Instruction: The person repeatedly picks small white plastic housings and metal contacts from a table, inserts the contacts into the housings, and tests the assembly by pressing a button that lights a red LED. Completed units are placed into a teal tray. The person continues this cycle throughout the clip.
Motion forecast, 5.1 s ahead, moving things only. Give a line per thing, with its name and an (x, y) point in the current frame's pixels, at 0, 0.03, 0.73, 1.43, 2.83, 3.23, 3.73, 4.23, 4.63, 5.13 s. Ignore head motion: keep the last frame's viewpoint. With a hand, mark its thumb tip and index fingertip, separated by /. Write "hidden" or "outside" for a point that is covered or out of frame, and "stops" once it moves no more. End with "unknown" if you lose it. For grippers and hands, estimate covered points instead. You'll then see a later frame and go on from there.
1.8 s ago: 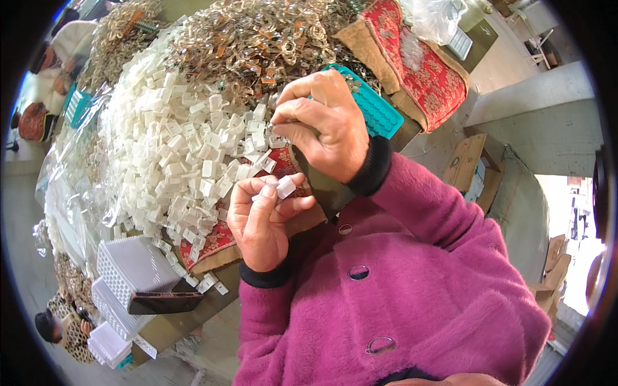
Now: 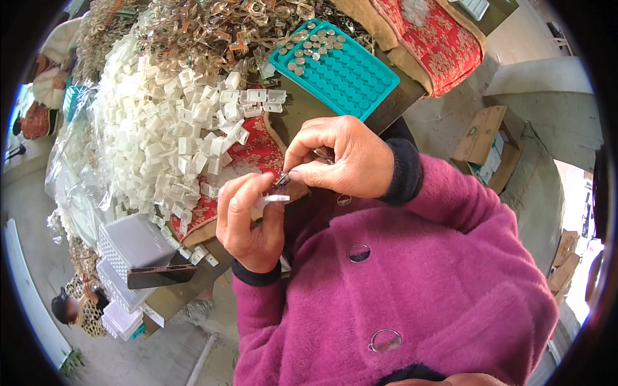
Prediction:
white hinged plastic housing: (273, 200) (272, 197) (290, 205) (272, 202) (278, 176) (273, 171) (295, 171) (289, 160) (276, 138) (290, 119)
clear LED ornament with metal contacts: (321, 154) (321, 155) (319, 169) (328, 160) hidden hidden (333, 157) (354, 140) (334, 129) (338, 133)
left hand: (276, 192)/(267, 175) (277, 192)/(268, 175) (273, 199)/(281, 187) (283, 190)/(271, 181) (293, 179)/(276, 157) (284, 175)/(271, 152) (309, 174)/(286, 153) (298, 166)/(290, 142) (279, 141)/(278, 124) (299, 126)/(296, 104)
right hand: (300, 176)/(291, 169) (299, 176)/(291, 169) (302, 178)/(294, 170) (292, 185)/(283, 173) (306, 169)/(296, 162) (311, 164)/(309, 152) (317, 163)/(320, 153) (323, 147)/(327, 151) (358, 101)/(362, 80) (335, 65)/(332, 48)

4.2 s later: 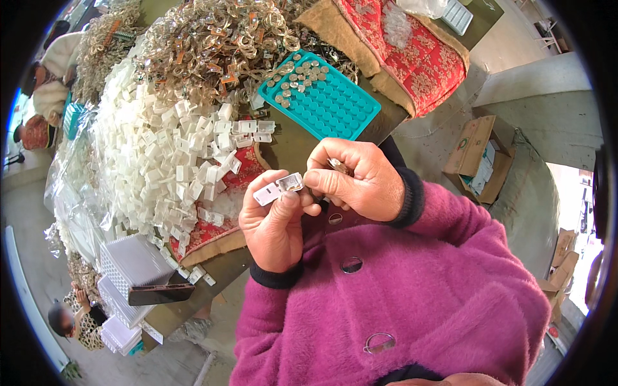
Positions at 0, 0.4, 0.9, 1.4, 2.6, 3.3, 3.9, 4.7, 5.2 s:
white hinged plastic housing: (278, 188) (266, 167) (279, 149) (283, 133) (278, 138) (281, 149) (277, 145) (275, 149) (292, 165)
clear LED ornament with metal contacts: (337, 168) (319, 156) (323, 160) (322, 156) (314, 150) (319, 164) (315, 154) (321, 157) (329, 191)
teal button-battery tray: (320, 98) (320, 98) (320, 98) (320, 98) (298, 68) (298, 88) (305, 71) (326, 73) (322, 90)
left hand: (287, 193)/(279, 171) (268, 170)/(268, 154) (287, 155)/(284, 134) (295, 142)/(291, 124) (292, 152)/(283, 129) (288, 157)/(290, 138) (283, 154)/(282, 133) (281, 163)/(280, 139) (304, 188)/(301, 160)
right hand: (308, 175)/(313, 179) (340, 131)/(344, 110) (320, 95)/(317, 78) (315, 91)/(315, 79) (289, 119)/(286, 107) (311, 128)/(300, 119) (289, 124)/(292, 107) (284, 122)/(285, 111) (318, 185)/(308, 173)

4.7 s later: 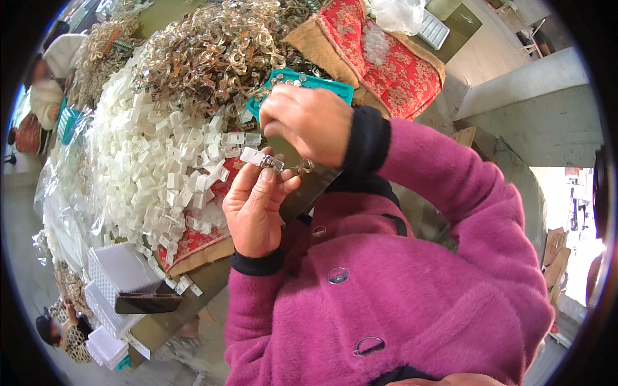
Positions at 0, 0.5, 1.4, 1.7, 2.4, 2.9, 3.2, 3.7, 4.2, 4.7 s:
white hinged plastic housing: (262, 159) (277, 173) (281, 233) (279, 242) (284, 246) (256, 247) (243, 245) (224, 241) (224, 231) (222, 233)
clear LED ornament with metal contacts: (304, 167) (312, 198) hidden hidden (311, 221) (279, 224) (279, 222) (247, 229) (241, 219) (242, 226)
teal button-battery tray: (309, 89) (304, 104) stops
left hand: (267, 172)/(266, 150) (288, 195)/(285, 169) (290, 244)/(274, 224) (291, 251)/(272, 234) (292, 252)/(275, 238) (268, 250)/(250, 237) (265, 247)/(247, 235) (228, 250)/(215, 244) (229, 240)/(215, 233) (223, 240)/(207, 231)
right hand: (270, 133)/(271, 123) (301, 191)/(291, 178) (294, 236)/(300, 246) (289, 243)/(295, 249) (286, 242)/(298, 248) (259, 246)/(272, 250) (253, 245)/(268, 247) (262, 218)/(247, 206) (256, 198)/(245, 189) (250, 201)/(245, 195)

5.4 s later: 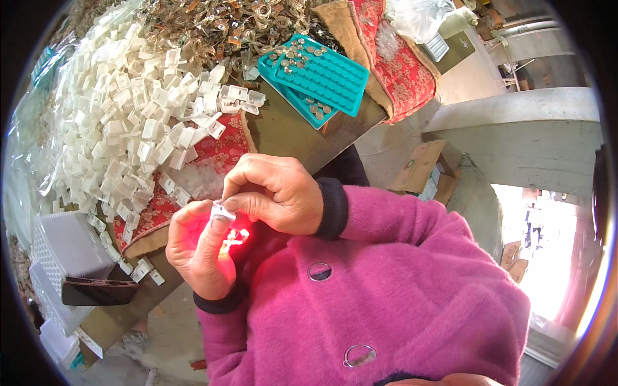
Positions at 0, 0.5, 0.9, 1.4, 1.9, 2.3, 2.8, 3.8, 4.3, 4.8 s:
white hinged plastic housing: (223, 212) (215, 208) (209, 211) (204, 206) stops
clear LED ornament with metal contacts: (233, 238) (226, 238) (224, 240) (217, 238) stops
left hand: (218, 219)/(204, 205) (205, 213)/(200, 198) (201, 215)/(196, 198) (191, 214)/(190, 193) stops
right hand: (230, 198)/(229, 193) (228, 193)/(226, 186) (219, 209)/(219, 203) (214, 203)/(214, 197) (212, 199)/(208, 194) (212, 201)/(208, 194) (233, 194)/(231, 188) (320, 161)/(320, 159) stops

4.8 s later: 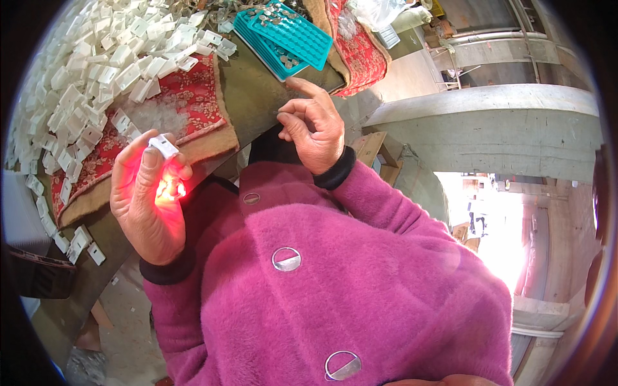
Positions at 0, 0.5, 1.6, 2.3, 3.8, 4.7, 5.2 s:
white hinged plastic housing: (163, 148) (163, 148) (223, 132) (237, 123) hidden hidden hidden
clear LED ornament with metal contacts: (170, 190) (170, 190) (225, 168) hidden hidden hidden hidden
clear LED ornament with metal contacts: hidden hidden hidden hidden hidden (236, 90) (259, 122)
left hand: (146, 154)/(149, 132) (145, 154)/(148, 132) (201, 133)/(210, 112) (226, 125)/(229, 111) (208, 52)/(211, 39) (215, 112)/(207, 79) (215, 153)/(205, 124)
right hand: (284, 117)/(284, 113) (285, 116)/(285, 111) (244, 126)/(246, 110) (254, 118)/(254, 105) (223, 127)/(220, 111) (217, 140)/(235, 43) (232, 132)/(227, 119)

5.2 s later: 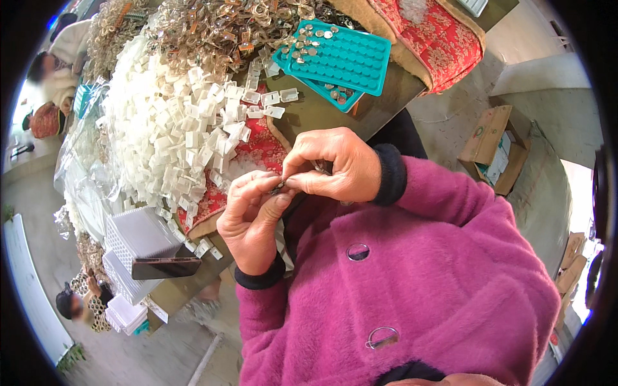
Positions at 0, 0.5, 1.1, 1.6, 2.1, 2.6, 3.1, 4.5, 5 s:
clear LED ornament with metal contacts: (322, 168) (326, 178) (321, 182) (326, 175) (328, 173) (335, 167) (341, 162) (340, 131) hidden
white hinged plastic housing: hidden hidden (226, 205) (248, 182) (280, 169) (279, 179) (282, 175) (293, 129) (303, 107)
left hand: (287, 199)/(272, 183) (301, 207)/(284, 192) (238, 194)/(220, 187) (260, 185)/(247, 171) (295, 172)/(278, 148) (298, 180)/(282, 156) (298, 177)/(282, 155) (302, 138)/(298, 117) (318, 128)/(311, 103)
right hand: (296, 183)/(288, 175) (304, 195)/(290, 184) (301, 174)/(291, 167) (305, 164)/(298, 155) (310, 159)/(302, 150) (309, 171)/(299, 163) (318, 162)/(316, 154) (339, 49)/(335, 41) (335, 118)/(319, 99)

